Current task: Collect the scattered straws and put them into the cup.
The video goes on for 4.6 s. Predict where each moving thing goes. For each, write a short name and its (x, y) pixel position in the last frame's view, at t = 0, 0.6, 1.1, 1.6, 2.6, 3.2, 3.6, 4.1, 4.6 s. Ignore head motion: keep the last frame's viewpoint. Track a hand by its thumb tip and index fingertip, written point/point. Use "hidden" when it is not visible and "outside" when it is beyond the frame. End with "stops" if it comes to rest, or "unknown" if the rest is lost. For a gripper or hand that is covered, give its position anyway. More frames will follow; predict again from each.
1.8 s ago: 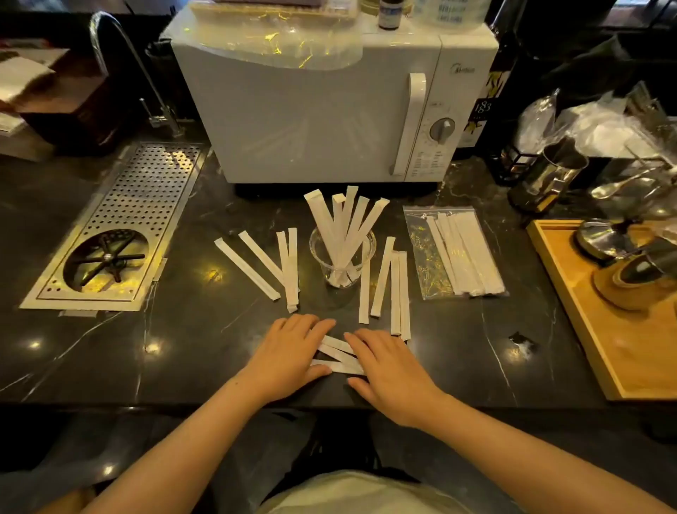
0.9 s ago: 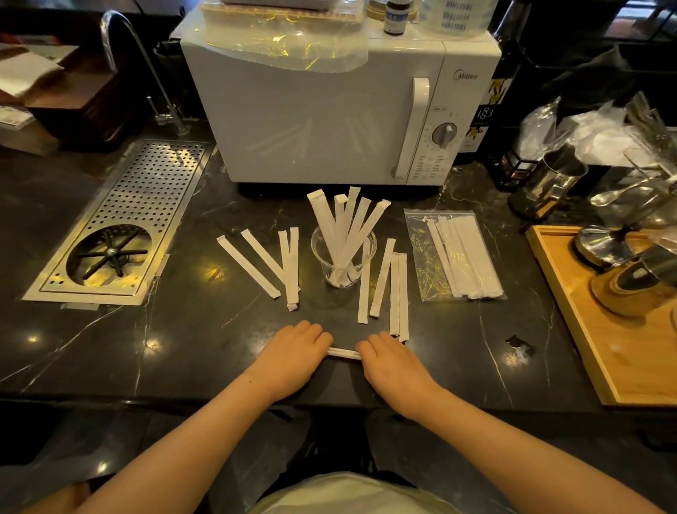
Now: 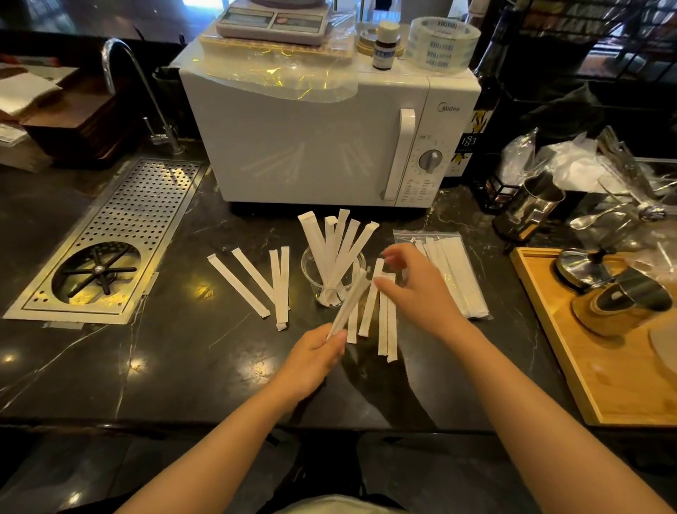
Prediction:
bunch of paper-wrapped straws: (341, 318) (315, 321) (316, 321) (316, 319) (240, 328) (202, 326) (203, 319) (204, 314) (246, 283)
bunch of paper-wrapped straws: (379, 313) (376, 311) (388, 313) (403, 310) hidden hidden hidden hidden hidden
bunch of paper-wrapped straws: (266, 284) (266, 284) (266, 284) (266, 284) (266, 284) (264, 287) (255, 286) (251, 295) (259, 277)
left hand: (345, 329)/(342, 352) (325, 325)/(325, 349) (327, 325)/(327, 346) (332, 326)/(332, 343) (251, 308)/(261, 317) (213, 305)/(220, 324) (214, 301)/(220, 318) (232, 306)/(223, 311) (280, 301)/(264, 268)
right hand: (370, 275)/(376, 251) (347, 301)/(386, 281) (378, 309)/(385, 299) (396, 308)/(403, 307) (255, 300)/(255, 287) (238, 296)/(265, 260) (252, 284)/(254, 274) (242, 293)/(246, 294) (233, 290)/(234, 281)

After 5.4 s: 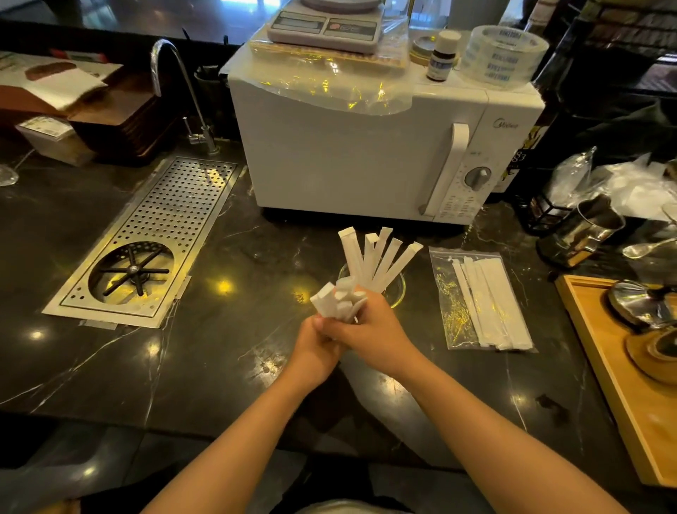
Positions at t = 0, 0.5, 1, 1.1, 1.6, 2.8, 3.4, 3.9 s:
bunch of paper-wrapped straws: (336, 309) (332, 329) (339, 314) (349, 294) (380, 244) hidden hidden hidden
left hand: (339, 308)/(357, 307) (337, 320)/(357, 316) (346, 336)/(340, 311) (354, 318)/(354, 281) (391, 259)/(394, 244) (360, 248)/(357, 250) (376, 252)/(369, 242) (355, 235)/(348, 216)
right hand: (312, 321)/(318, 305) (301, 344)/(310, 306) (305, 312)/(309, 324) (310, 282)/(314, 298) (353, 204)/(353, 214) (378, 245)/(379, 245) (380, 252)/(385, 254) (394, 247)/(390, 220)

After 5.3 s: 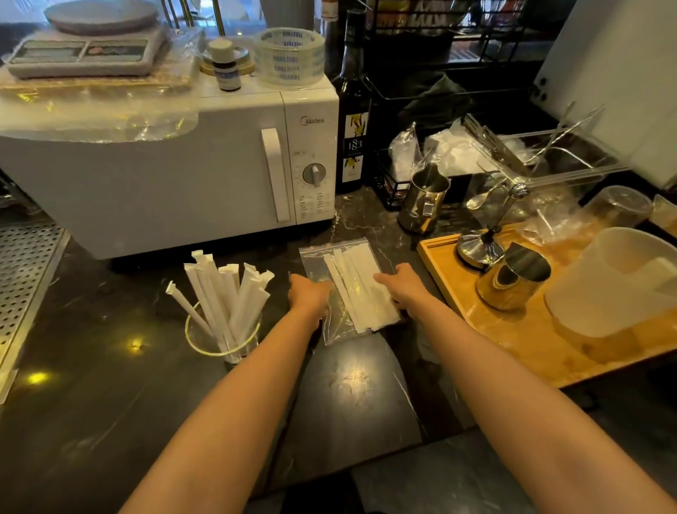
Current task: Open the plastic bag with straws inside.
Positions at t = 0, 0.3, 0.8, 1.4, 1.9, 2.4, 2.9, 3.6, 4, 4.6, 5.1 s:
clear zip plastic bag: (350, 289) (350, 290) (347, 274) (344, 331) (325, 356) (316, 369) (330, 392) (333, 388) (333, 389) (331, 373) (324, 390)
bundle of thin white wrapped straws: (361, 287) (360, 290) (362, 272) (360, 330) (334, 351) (323, 362) (327, 402) (336, 399) (334, 400) (329, 390) (324, 398)
left hand: (330, 282)/(305, 282) (336, 291)/(340, 294) (334, 285)/(335, 279) (332, 320)/(327, 324) (306, 322)/(309, 341) (326, 329)/(325, 357) (351, 352)/(345, 371) (352, 341)/(345, 354) (345, 336)/(340, 358) (338, 316)/(346, 355) (332, 323)/(343, 359)
right hand: (374, 272)/(398, 267) (366, 289)/(374, 293) (373, 288)/(371, 278) (377, 333)/(369, 324) (352, 339)/(347, 337) (336, 342)/(335, 316) (316, 380)/(342, 363) (335, 347)/(327, 359) (335, 341)/(334, 365) (332, 325)/(333, 356) (335, 328)/(332, 363)

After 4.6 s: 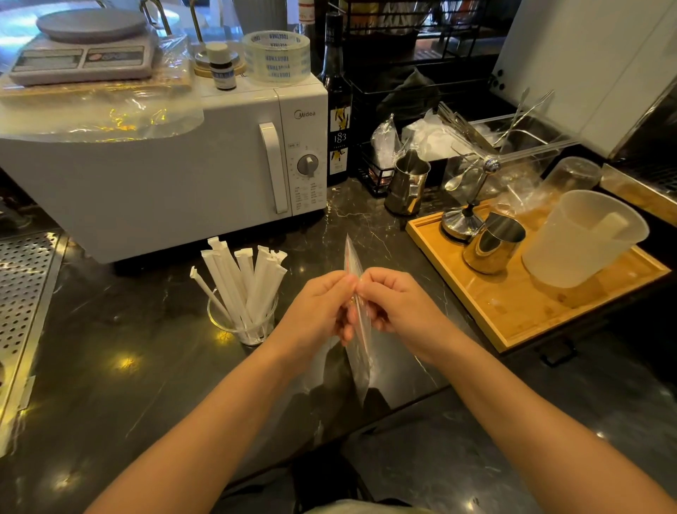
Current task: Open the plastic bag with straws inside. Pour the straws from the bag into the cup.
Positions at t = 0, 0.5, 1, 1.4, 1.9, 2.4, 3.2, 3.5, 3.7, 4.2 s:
clear zip plastic bag: (357, 323) (350, 341) (350, 335) (349, 334) (332, 326) (378, 351) (299, 265) (266, 224) (243, 201) (218, 239)
bundle of thin white wrapped straws: (359, 334) (353, 343) (349, 329) (352, 334) (330, 332) (376, 351) (301, 252) (270, 218) (245, 197) (231, 265)
left hand: (357, 274)/(370, 303) (352, 282)/(366, 309) (324, 294)/(318, 316) (301, 282)/(296, 307) (342, 268)/(332, 271) (402, 304)/(401, 283) (306, 277)/(305, 244) (272, 247)/(270, 212) (250, 225)/(244, 188) (226, 264)/(219, 226)
right hand: (352, 282)/(359, 304) (354, 287)/(357, 312) (376, 291)/(388, 310) (403, 302)/(416, 317) (384, 288)/(358, 294) (375, 291)/(355, 279) (299, 254)/(265, 237) (265, 213)/(250, 202) (245, 193)/(231, 176) (222, 233)/(211, 213)

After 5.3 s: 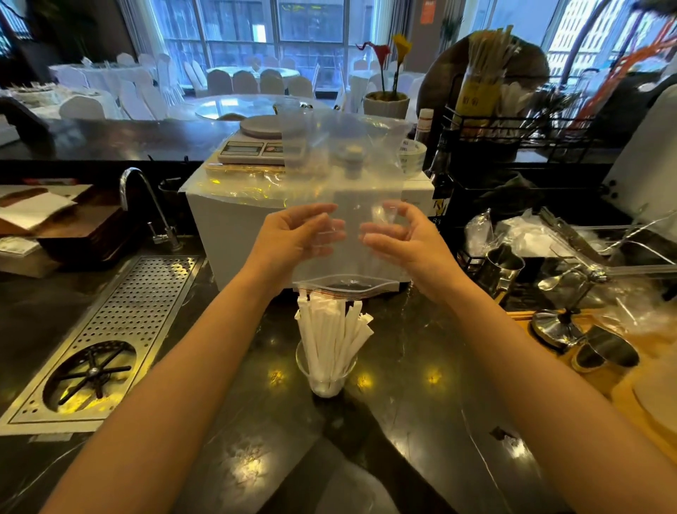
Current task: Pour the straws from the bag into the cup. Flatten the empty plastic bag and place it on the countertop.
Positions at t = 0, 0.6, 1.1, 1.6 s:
clear zip plastic bag: (344, 201) (435, 242) (455, 331) (429, 336)
left hand: (325, 214)/(338, 206) (401, 239)/(411, 231) (440, 355)/(429, 321) (423, 348)/(405, 343)
right hand: (362, 236)/(376, 203) (475, 265)/(466, 251) (496, 352)/(480, 328) (465, 342)/(461, 324)

